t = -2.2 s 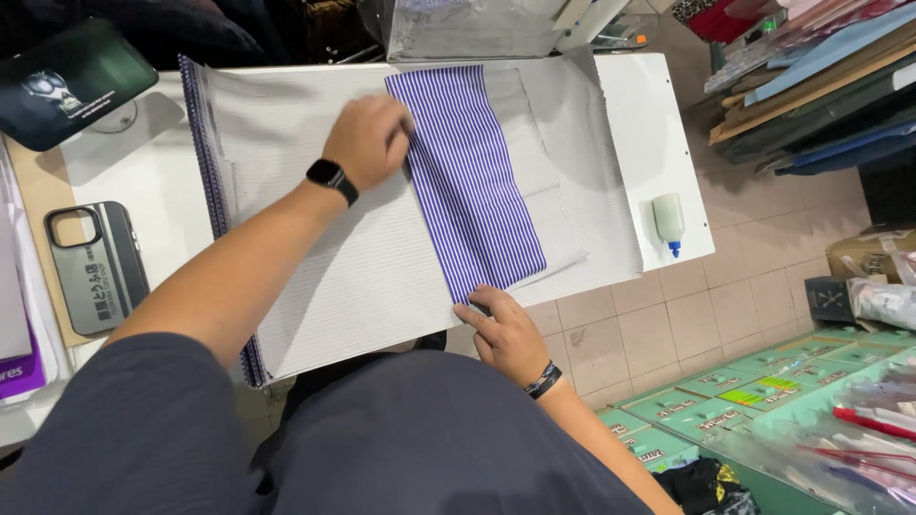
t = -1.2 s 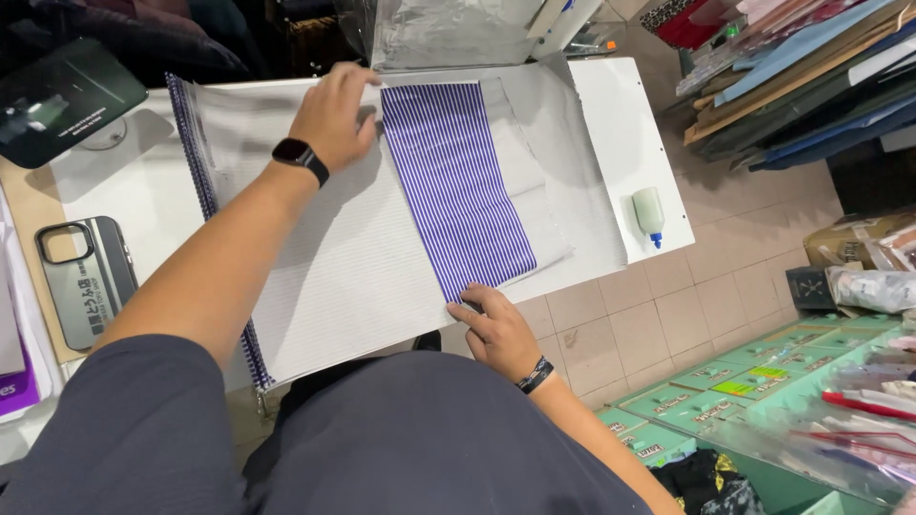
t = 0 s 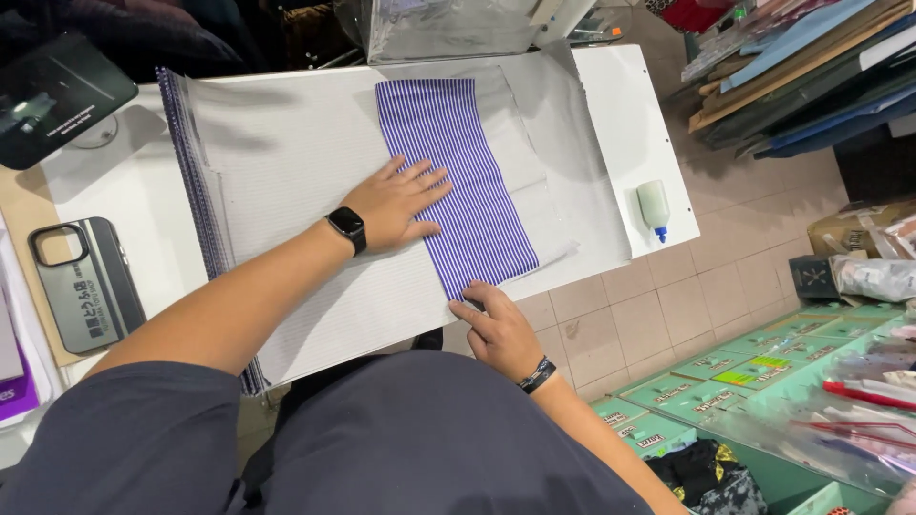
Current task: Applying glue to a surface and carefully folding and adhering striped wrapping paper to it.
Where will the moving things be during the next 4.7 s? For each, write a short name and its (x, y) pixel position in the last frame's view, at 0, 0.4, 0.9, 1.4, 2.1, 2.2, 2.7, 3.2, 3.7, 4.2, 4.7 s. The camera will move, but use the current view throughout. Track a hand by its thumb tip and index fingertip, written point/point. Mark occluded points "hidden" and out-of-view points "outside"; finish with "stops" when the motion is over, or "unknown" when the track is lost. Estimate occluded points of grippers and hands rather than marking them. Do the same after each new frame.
left hand: (439, 225)/(446, 183) (385, 124)/(362, 76) (442, 177)/(417, 127) (427, 167)/(403, 121) (449, 242)/(457, 217) (462, 263)/(467, 238) (501, 274)/(513, 269) (528, 283)/(531, 266) (527, 300)/(528, 269) (510, 253)/(507, 249) (510, 228)/(503, 188)
right hand: (477, 321)/(449, 304) (477, 321)/(449, 305) (469, 326)/(453, 307) (478, 321)/(465, 300) (499, 313)/(490, 296) (516, 310)/(509, 294) (579, 259)/(570, 258) (575, 253)/(567, 252) (571, 248)/(566, 251) (548, 260)/(549, 258) (555, 252)/(555, 252)

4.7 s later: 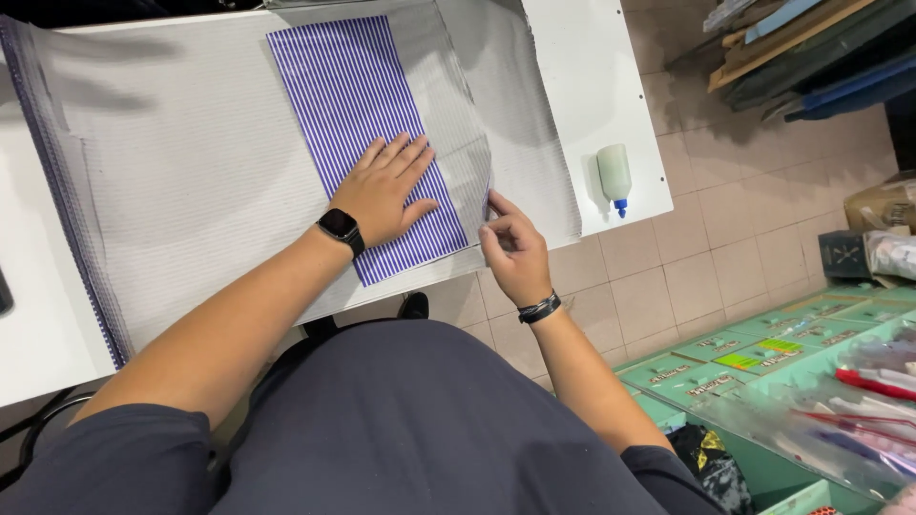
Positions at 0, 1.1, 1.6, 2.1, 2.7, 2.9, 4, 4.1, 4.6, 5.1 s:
left hand: (437, 202)/(433, 155) (403, 77)/(394, 33) (390, 106)/(379, 69) (443, 248)/(442, 238) (445, 250)/(451, 246) (442, 250)/(449, 246) (464, 244)/(455, 244) (465, 245)/(457, 244) (464, 244)/(460, 244) (458, 249)/(459, 250)
right hand: (483, 231)/(484, 231) (478, 244)/(486, 251) (479, 239)/(484, 247) (471, 241)/(475, 240) (473, 253)/(461, 234) (477, 252)/(457, 234) (495, 249)/(470, 225) (493, 236)/(466, 212) (461, 183)/(440, 147) (442, 162)/(432, 121)

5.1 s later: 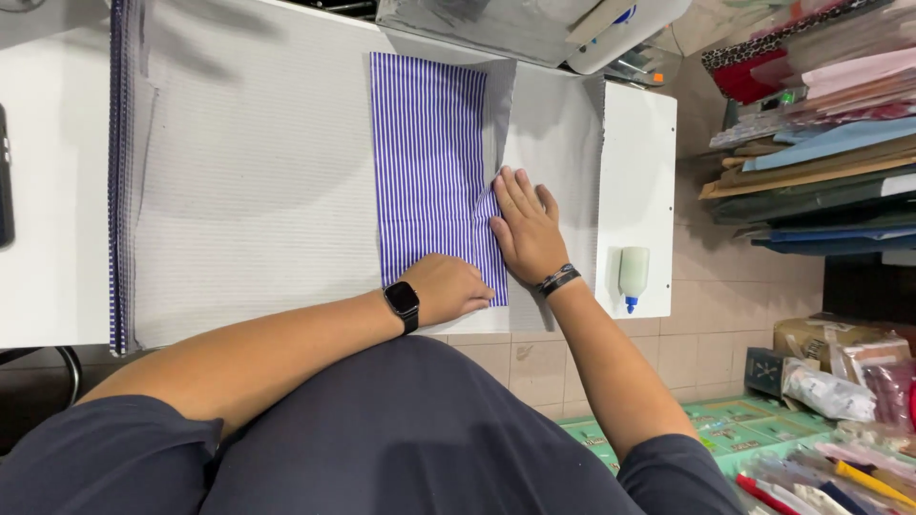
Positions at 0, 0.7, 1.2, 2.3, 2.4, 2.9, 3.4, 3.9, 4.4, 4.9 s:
left hand: (486, 304)/(482, 303) (482, 303)/(474, 303) (484, 299)/(469, 301) (461, 85)/(478, 81) (461, 76)/(478, 77) (444, 85)/(468, 83) (485, 55)/(475, 72) (485, 84)/(477, 92) (482, 89)/(475, 96) (482, 91)/(473, 98)
right hand: (492, 217)/(494, 177) (475, 165)/(495, 131) (489, 122)/(520, 101) (472, 239)/(474, 204) (471, 238)/(473, 203) (453, 240)/(475, 195) (450, 241)/(474, 194) (448, 243)/(477, 194) (450, 246)/(479, 199) (452, 251)/(478, 204)

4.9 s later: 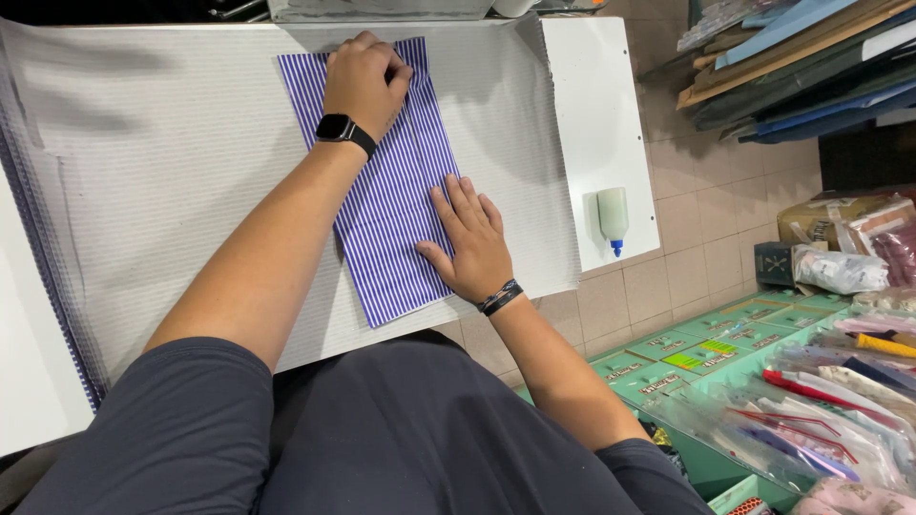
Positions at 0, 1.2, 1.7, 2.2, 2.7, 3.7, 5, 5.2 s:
left hand: (408, 67)/(401, 76) (405, 77)/(396, 58) (408, 86)/(405, 62) (425, 78)/(401, 61) (417, 97)/(407, 63) (416, 121)/(399, 51) (399, 103)/(377, 24) (413, 108)/(378, 26)
right hand: (418, 244)/(433, 189) (416, 247)/(433, 190) (416, 247)/(433, 191) (415, 252)/(438, 192) (383, 220)/(402, 155) (395, 146)/(409, 101) (393, 89)/(395, 46) (399, 81)/(408, 40)

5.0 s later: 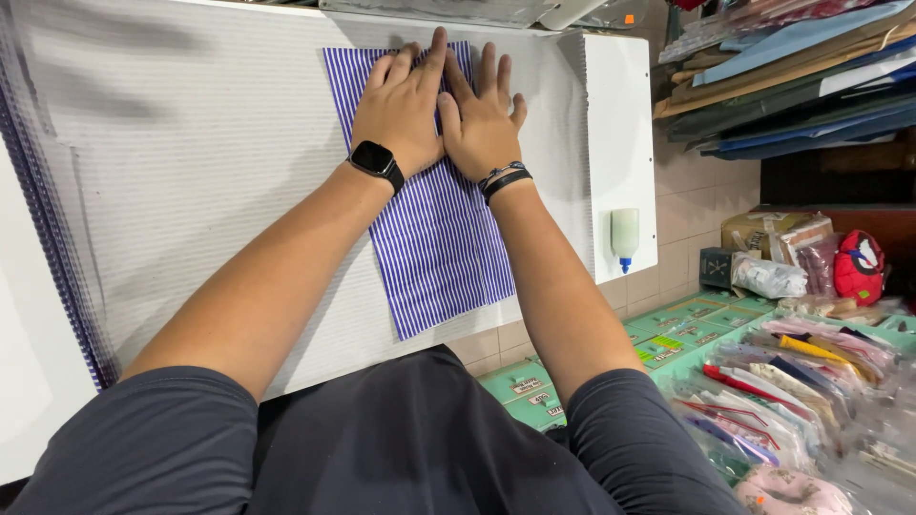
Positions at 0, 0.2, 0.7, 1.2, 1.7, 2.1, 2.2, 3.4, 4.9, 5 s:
left hand: (447, 109)/(440, 27) (461, 116)/(441, 29) (476, 140)/(443, 30) (480, 152)/(442, 31) (478, 157)/(437, 23) (480, 145)/(439, 22) (481, 143)/(440, 21) (465, 117)/(456, 62) unknown
right hand: (446, 95)/(449, 49) (451, 87)/(461, 43) (461, 98)/(471, 46) (464, 99)/(457, 50) (471, 111)/(441, 60) (474, 116)/(443, 86) (474, 116)/(443, 88) (520, 161)/(491, 162) (536, 307)/(499, 301) (532, 299)/(496, 286)

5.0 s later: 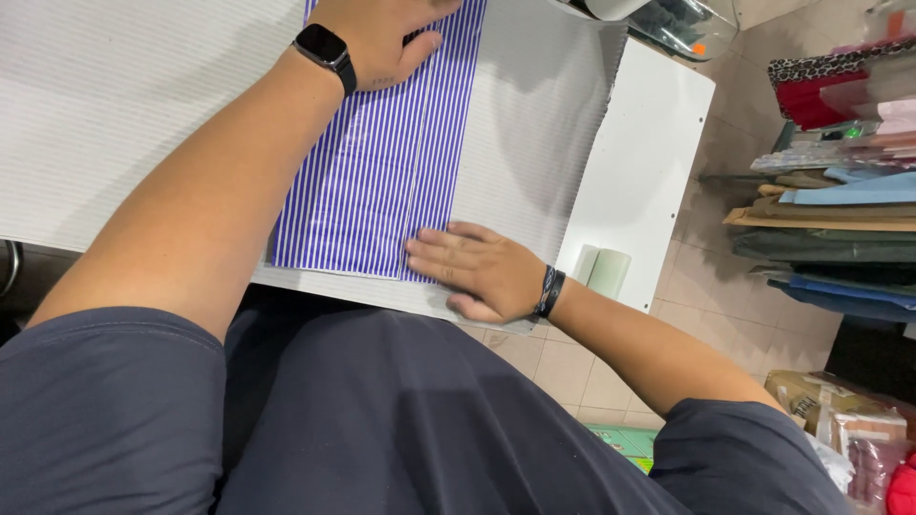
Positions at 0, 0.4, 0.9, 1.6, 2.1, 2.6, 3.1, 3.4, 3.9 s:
blue-and-white striped wrapping paper: (381, 122) (379, 123) (379, 112) (381, 112) (370, 119) (366, 101) (367, 108) (372, 104) (378, 105)
right hand: (449, 291)/(412, 256) (419, 321)/(391, 251) (416, 323)/(390, 281) (370, 274)/(419, 195) (356, 295)/(419, 226) (340, 284)/(425, 228) (322, 304)/(410, 249) (326, 315)/(402, 265) (358, 332)/(399, 297)

